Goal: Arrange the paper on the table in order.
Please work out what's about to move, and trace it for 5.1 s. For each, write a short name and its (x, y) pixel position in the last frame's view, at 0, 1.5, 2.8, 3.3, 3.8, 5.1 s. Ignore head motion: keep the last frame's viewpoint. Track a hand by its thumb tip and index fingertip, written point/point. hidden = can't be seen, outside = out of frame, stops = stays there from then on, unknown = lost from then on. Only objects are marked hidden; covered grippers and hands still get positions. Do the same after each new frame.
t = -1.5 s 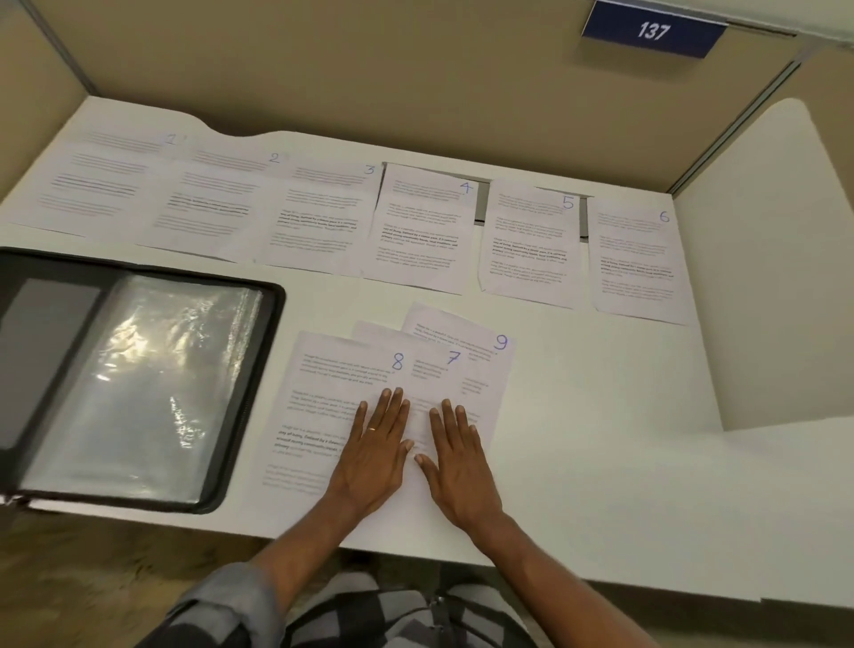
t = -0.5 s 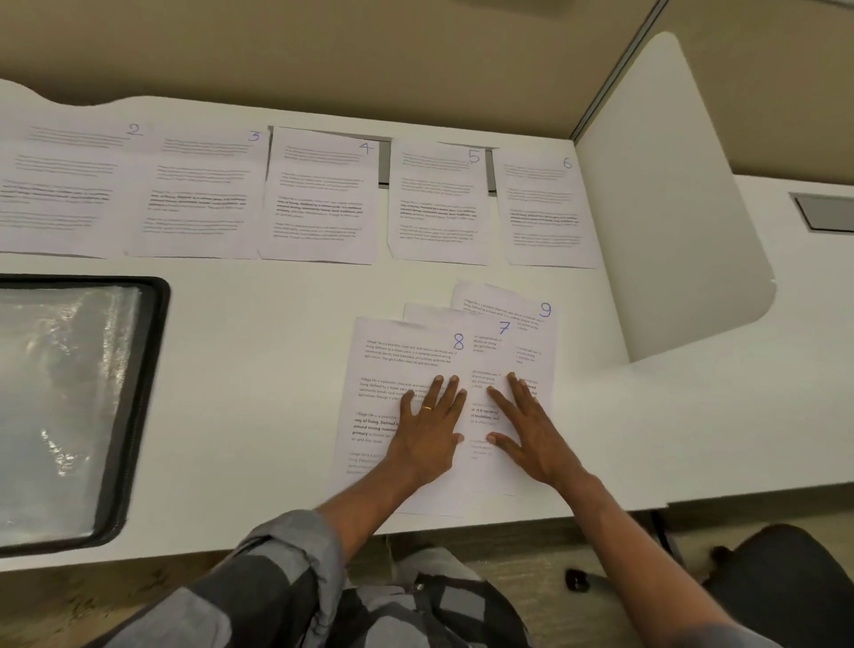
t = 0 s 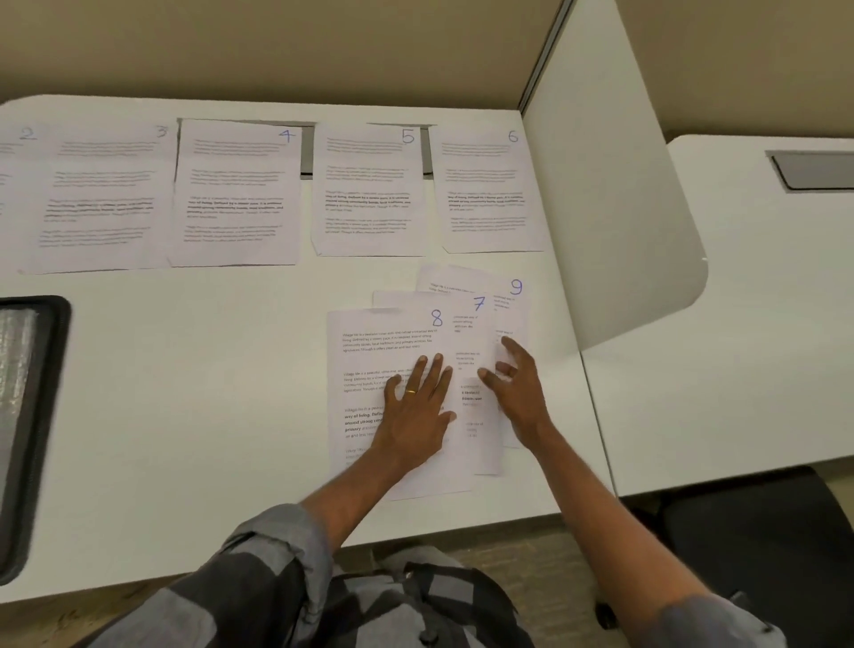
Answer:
printed sheet numbered 7: (467, 367) (502, 396) (140, 407) (149, 397) (126, 402) (142, 396)
printed sheet numbered 8: (394, 398) (374, 377) (374, 377) (374, 377) (374, 377) (338, 377)
printed sheet numbered 9: (504, 327) (504, 327) (504, 327) (504, 327) (504, 327) (485, 351)
left hand: (448, 411)/(443, 367) (438, 385)/(429, 357) (83, 425)/(78, 390) (126, 447)/(117, 402) (197, 442)/(184, 390) (352, 422)/(333, 371)
right hand: (482, 370)/(503, 341) (564, 393)/(559, 382) (191, 407)/(205, 368) (158, 456)/(168, 398) (236, 421)/(261, 378) (469, 432)/(496, 362)

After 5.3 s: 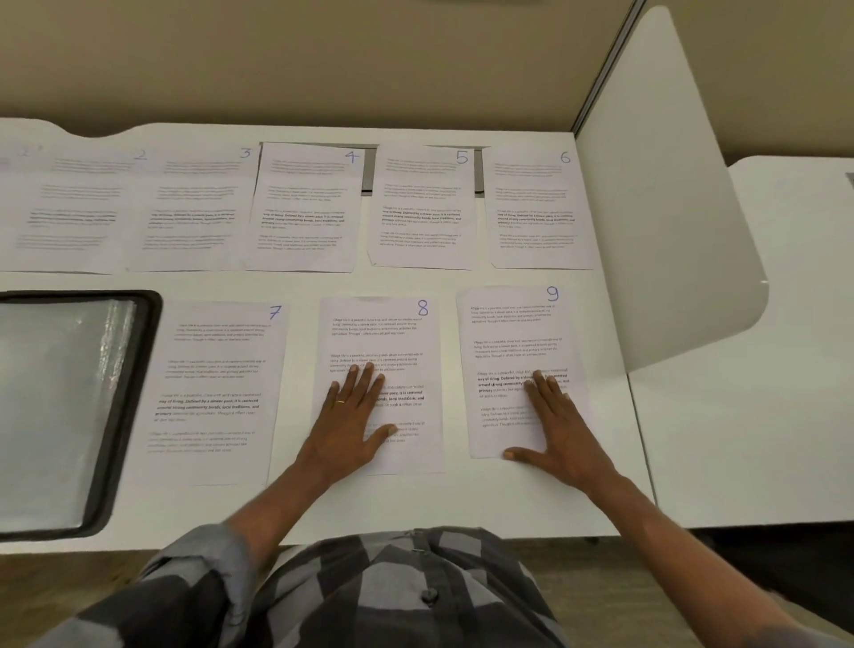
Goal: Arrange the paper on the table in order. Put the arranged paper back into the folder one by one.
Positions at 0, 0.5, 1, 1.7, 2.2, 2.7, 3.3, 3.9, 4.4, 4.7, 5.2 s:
printed sheet numbered 8: (380, 382) (381, 385) (398, 368) stops
left hand: (393, 424)/(377, 376) (395, 430)/(376, 377) (312, 452)/(288, 406) (180, 469)/(170, 425) (200, 463)/(192, 420) outside outside outside outside outside outside
right hand: (507, 450)/(533, 380) (500, 452)/(530, 383) (381, 460)/(409, 398) (197, 475)/(208, 425) (191, 475)/(212, 420) (0, 358)/(23, 306) outside outside outside outside outside

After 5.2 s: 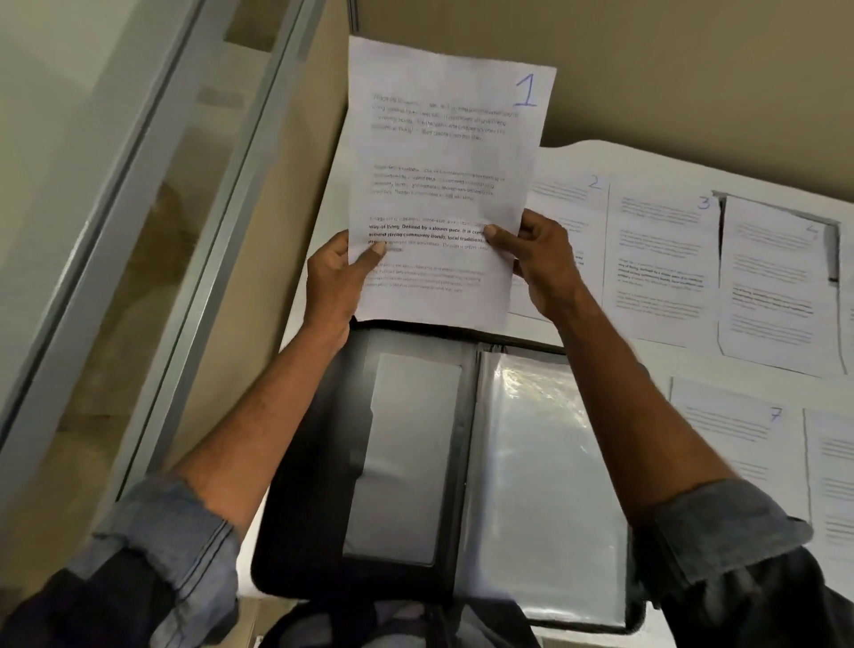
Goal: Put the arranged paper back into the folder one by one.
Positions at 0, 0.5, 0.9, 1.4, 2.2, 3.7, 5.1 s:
printed sheet numbered 1: (440, 187) (539, 281) (628, 255) (623, 238) (594, 259) (586, 267) (583, 266)
left hand: (384, 248)/(379, 233) (476, 336)/(475, 316) (514, 369)/(523, 352) (542, 404)/(535, 403) (562, 412)/(543, 372) (514, 376)/(513, 364) (529, 391)/(511, 361)
right hand: (488, 230)/(491, 219) (600, 325)/(593, 309) (682, 315)/(673, 304) (654, 299)/(650, 287) (641, 315)/(633, 301) (633, 313)/(623, 296) (629, 311)/(619, 293)

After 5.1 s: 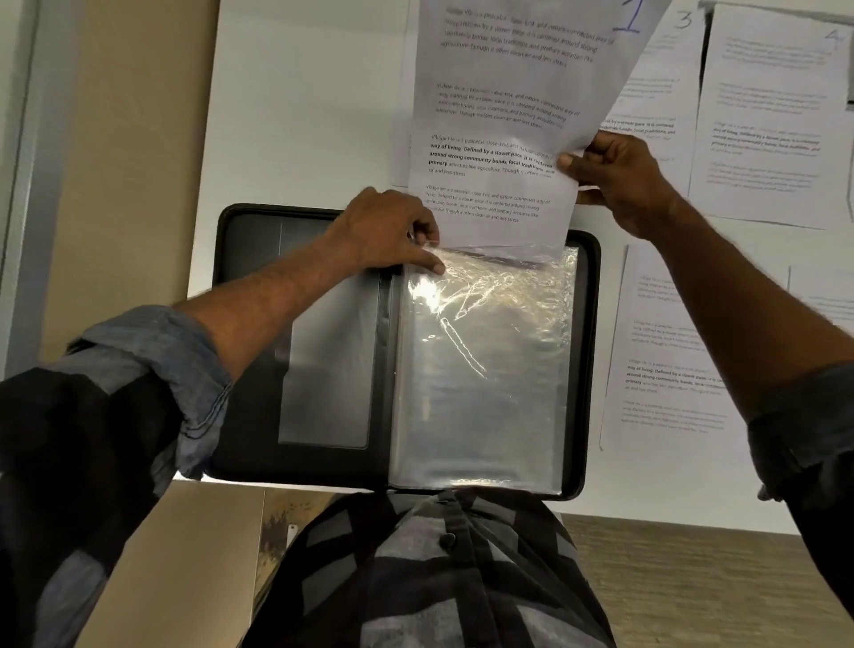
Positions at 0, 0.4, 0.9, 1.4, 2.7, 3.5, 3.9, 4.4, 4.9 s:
printed sheet numbered 1: (514, 120) (510, 125) (494, 130) (493, 128) (492, 208) (486, 294) (484, 317) (486, 343) (479, 366)
left hand: (444, 269)/(430, 241) (436, 276)/(421, 243) (433, 268)/(412, 250) (433, 182)/(404, 148) (431, 195)/(428, 174) (454, 359)/(444, 306) (466, 380)/(454, 323) (468, 404)/(454, 346) (460, 412)/(448, 355)
right hand: (559, 165)/(552, 147) (560, 164)/(553, 146) (550, 167)/(546, 151) (557, 160)/(551, 139) (565, 88)/(578, 28) (483, 216)/(470, 213) (471, 229)/(458, 219) (452, 249)/(462, 251) (447, 274)/(460, 274)

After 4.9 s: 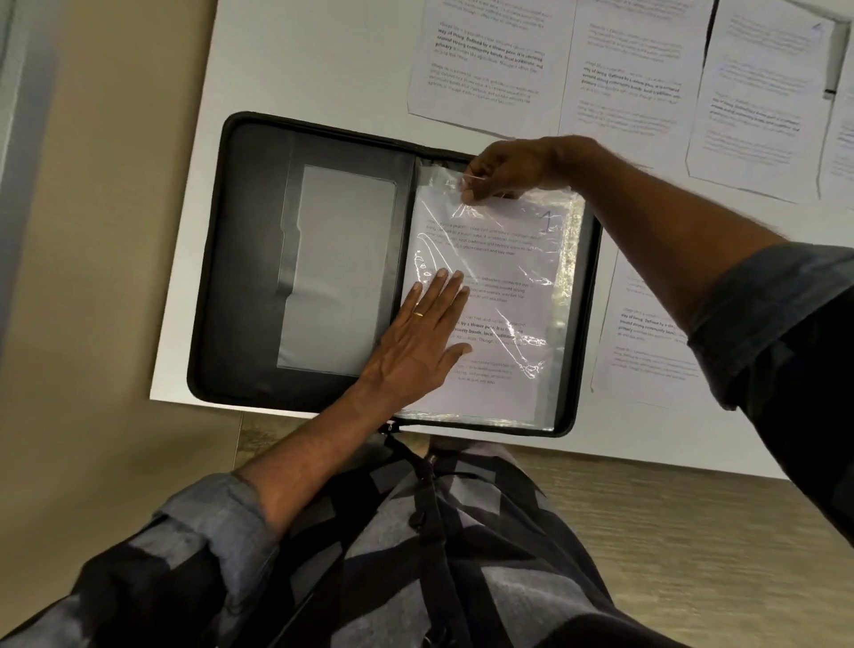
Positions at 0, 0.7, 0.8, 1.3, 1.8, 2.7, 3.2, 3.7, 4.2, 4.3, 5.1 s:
printed sheet numbered 1: (483, 307) (480, 311) (480, 311) (480, 311) (482, 329) (321, 308) (316, 304) (340, 285) stops
printed sheet numbered 2: (494, 53) (494, 53) (494, 53) (494, 53) (494, 53) (494, 53) (494, 53) (494, 53) (505, 30) (504, 27) outside
clear plastic sleeve: (487, 301) (487, 301) (487, 301) (487, 301) (485, 320) (317, 300) (315, 295) (340, 277) stops
left hand: (467, 343)/(460, 286) (485, 355)/(492, 306) (484, 356)/(489, 307) (489, 408)/(495, 367) (537, 380)/(515, 338) (340, 347)/(293, 285) (369, 306)/(340, 246) (449, 124)/(434, 97) (472, 30)/(425, 29) (469, 40)/(431, 35) (450, 54)/(466, 40)
right hand: (465, 204)/(475, 209) (511, 395)/(542, 363) (512, 400)/(536, 366) (527, 402)/(556, 376) (547, 400)/(548, 386) (442, 394)/(443, 348) (494, 236)/(508, 195) (498, 147)/(510, 122) (498, 152)/(508, 124) (498, 153)/(504, 129) (573, 35)/(588, 22)

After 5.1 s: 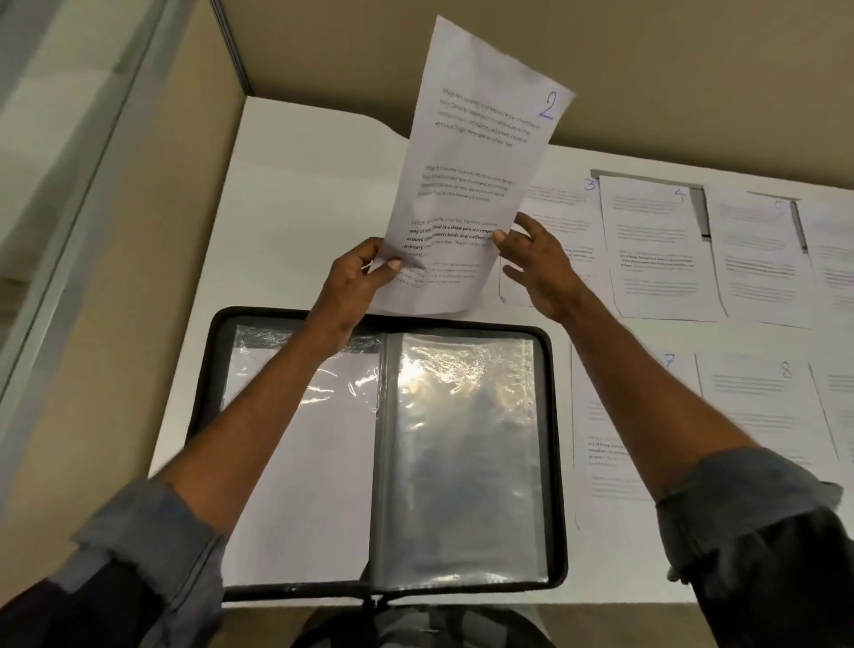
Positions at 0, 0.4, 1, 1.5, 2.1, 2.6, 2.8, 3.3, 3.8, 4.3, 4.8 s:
printed sheet numbered 2: (467, 180) (451, 233) (579, 198) (529, 191) (492, 201) (480, 232) (482, 235) (460, 256) (459, 285) (457, 299) (459, 324)
left hand: (397, 267)/(408, 259) (381, 325)/(375, 309) (421, 413)/(425, 372) (430, 387)/(444, 354) (458, 376)/(442, 358) (434, 370)/(424, 338) (416, 351)/(409, 338) (421, 338)/(413, 325) (407, 325)/(396, 300) (402, 310)/(401, 288) (383, 352)/(377, 320)
right hand: (492, 240)/(504, 224) (518, 286)/(515, 268) (622, 280)/(616, 265) (562, 278)/(558, 266) (521, 281)/(521, 273) (525, 291)/(524, 285) (525, 290)/(521, 282) (513, 296)/(506, 287) (513, 303)/(509, 291) (501, 237)/(506, 198) (464, 267)/(453, 266)

